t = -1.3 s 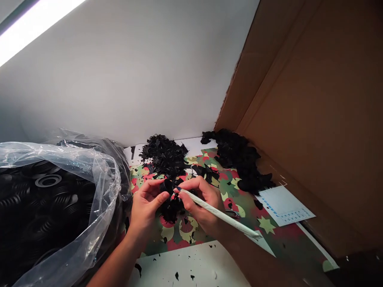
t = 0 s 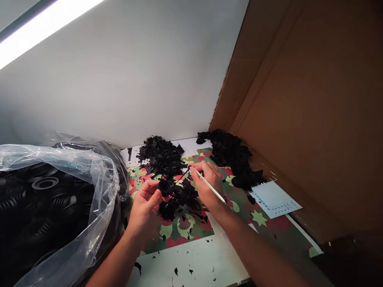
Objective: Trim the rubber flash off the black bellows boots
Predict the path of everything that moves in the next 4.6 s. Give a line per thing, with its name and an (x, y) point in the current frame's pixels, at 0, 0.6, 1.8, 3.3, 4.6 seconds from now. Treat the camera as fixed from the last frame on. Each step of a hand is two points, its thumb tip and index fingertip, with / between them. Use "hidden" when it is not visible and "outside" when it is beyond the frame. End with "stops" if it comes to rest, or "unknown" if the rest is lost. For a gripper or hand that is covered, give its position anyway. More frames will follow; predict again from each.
white stick trimming tool: (209, 186) (209, 173) (167, 228) (198, 192) (198, 184)
black rubber bellows boot: (165, 187) (150, 186) (162, 188) (176, 201) (168, 194)
left hand: (162, 190)/(159, 187) (150, 189)/(146, 183) (156, 182)/(158, 192) (181, 207)/(181, 198) (170, 198)/(164, 191)
right hand: (192, 167)/(193, 173) (199, 169)/(201, 173) (166, 196)/(159, 185) (182, 178)/(184, 185) (172, 188)/(178, 200)

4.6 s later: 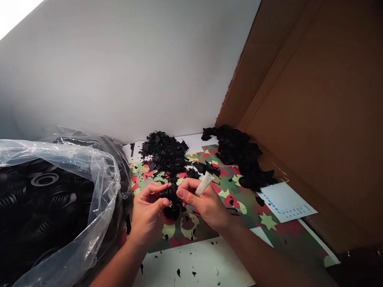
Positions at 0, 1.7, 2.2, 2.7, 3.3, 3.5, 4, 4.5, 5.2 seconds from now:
white stick trimming tool: (203, 185) (196, 176) (219, 148) (227, 143) (213, 171) (217, 188) (208, 205) (201, 216) (206, 179)
black rubber bellows boot: (171, 194) (156, 184) hidden hidden hidden hidden hidden hidden hidden
black rubber bellows boot: hidden hidden hidden hidden (166, 195) (165, 194) (165, 197) (162, 198) (152, 185)
left hand: (173, 199)/(166, 190) (152, 176)/(160, 183) unknown
right hand: (175, 189)/(182, 201) (184, 174)/(180, 182) (216, 154)/(209, 154) (221, 153)/(223, 155) (195, 169)/(179, 178) (196, 180)/(176, 185) (177, 196)/(182, 201) (174, 198)/(171, 203) (195, 176)/(193, 178)

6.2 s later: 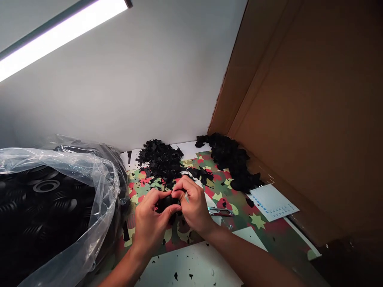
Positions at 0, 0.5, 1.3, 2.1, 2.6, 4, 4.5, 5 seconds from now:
white stick trimming tool: hidden hidden (196, 188) (189, 201) hidden (193, 184) (194, 179) (207, 157)
black rubber bellows boot: (168, 202) (172, 201) (167, 198) (166, 192) (164, 202) (167, 198) (165, 195) (170, 199)
left hand: (176, 201)/(173, 198) (178, 206)/(171, 196) (172, 202)/(165, 190) (171, 203)/(163, 195) (174, 204)/(171, 195) (172, 204)/(165, 194) (162, 195)/(165, 187) (169, 204)/(169, 196)
right hand: (176, 192)/(175, 200) (178, 176)/(181, 181) (172, 189)/(177, 204) (172, 192)/(169, 189) (172, 195)/(170, 202) (172, 193)/(176, 203) (179, 181)/(177, 193) (210, 159)/(205, 164)

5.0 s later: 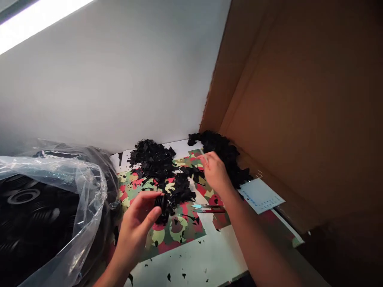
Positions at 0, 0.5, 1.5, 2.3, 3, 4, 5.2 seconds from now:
white stick trimming tool: (199, 157) (209, 151) (196, 183) (184, 212) (188, 209) (193, 184) (190, 206)
clump of untrimmed black rubber boots: (217, 147) (223, 148) (170, 180) stops
right hand: (202, 159)/(197, 163) (210, 157)/(210, 155) (191, 171)/(173, 188) (168, 198)/(164, 202) (167, 196)/(167, 204) (188, 172)/(184, 179) (170, 192)/(173, 200)

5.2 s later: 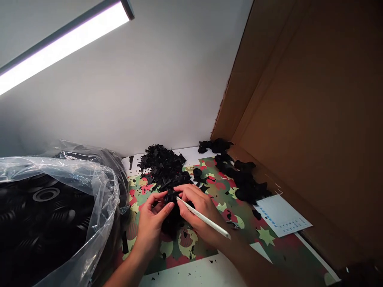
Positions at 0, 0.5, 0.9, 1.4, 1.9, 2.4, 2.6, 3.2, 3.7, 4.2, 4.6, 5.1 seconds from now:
white stick trimming tool: (202, 217) (192, 229) (198, 218) (198, 194) (202, 199) (199, 221) (200, 220) (201, 222) (216, 194) (217, 214) (209, 222) (201, 230)
black rubber bellows boot: hidden hidden hidden hidden (166, 195) (169, 201) (169, 203) (169, 207) (166, 210) (161, 211) hidden hidden
left hand: (174, 202)/(167, 196) (174, 200)/(165, 200) (172, 196)/(162, 196) (171, 203)/(161, 184) (164, 198)/(160, 195) (173, 204)/(167, 200) (173, 206)/(169, 206) (173, 207)/(170, 213) (163, 197)/(162, 199) (162, 196)/(162, 190) (169, 199)/(160, 189) (170, 201)/(165, 198)
right hand: (181, 200)/(185, 209) (182, 201)/(175, 207) (181, 198)/(173, 201) (194, 180)/(189, 183) (190, 196)/(193, 202) (178, 203)/(179, 213) (178, 201)/(178, 210) (179, 202)/(177, 208) (204, 176)/(199, 182) (195, 187)/(194, 195) (184, 199)/(189, 211) (177, 204)/(178, 215)

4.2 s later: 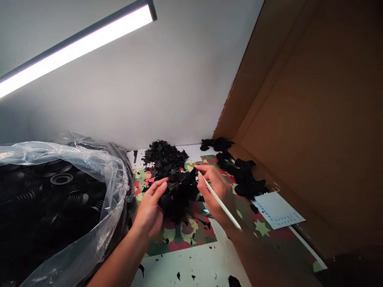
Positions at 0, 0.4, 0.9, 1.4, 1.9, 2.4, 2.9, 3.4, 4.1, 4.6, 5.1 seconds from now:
white stick trimming tool: (219, 202) (212, 208) (204, 215) (199, 216) (211, 188) (205, 215) (200, 225) (229, 189) (234, 222) (202, 184) (183, 194)
black rubber bellows boot: hidden (173, 184) (172, 189) (171, 191) (165, 182) hidden hidden hidden hidden hidden hidden
left hand: (168, 184)/(168, 180) (174, 188)/(166, 179) (175, 189)/(170, 187) (175, 190)/(171, 193) (167, 186)/(157, 183) (173, 195)/(164, 174) (171, 195)/(167, 172) (178, 189)/(176, 180) (173, 191)/(169, 178) (173, 196)/(171, 185) (175, 197)/(175, 187)
right hand: (199, 177)/(198, 185) (189, 187)/(193, 198) (182, 192)/(183, 201) (183, 189)/(177, 192) (197, 177)/(202, 184) (183, 194)/(180, 201) (182, 196)/(175, 203) (212, 179)/(205, 181) (217, 210)/(218, 213) (186, 179)/(177, 184) (179, 189)/(177, 196)

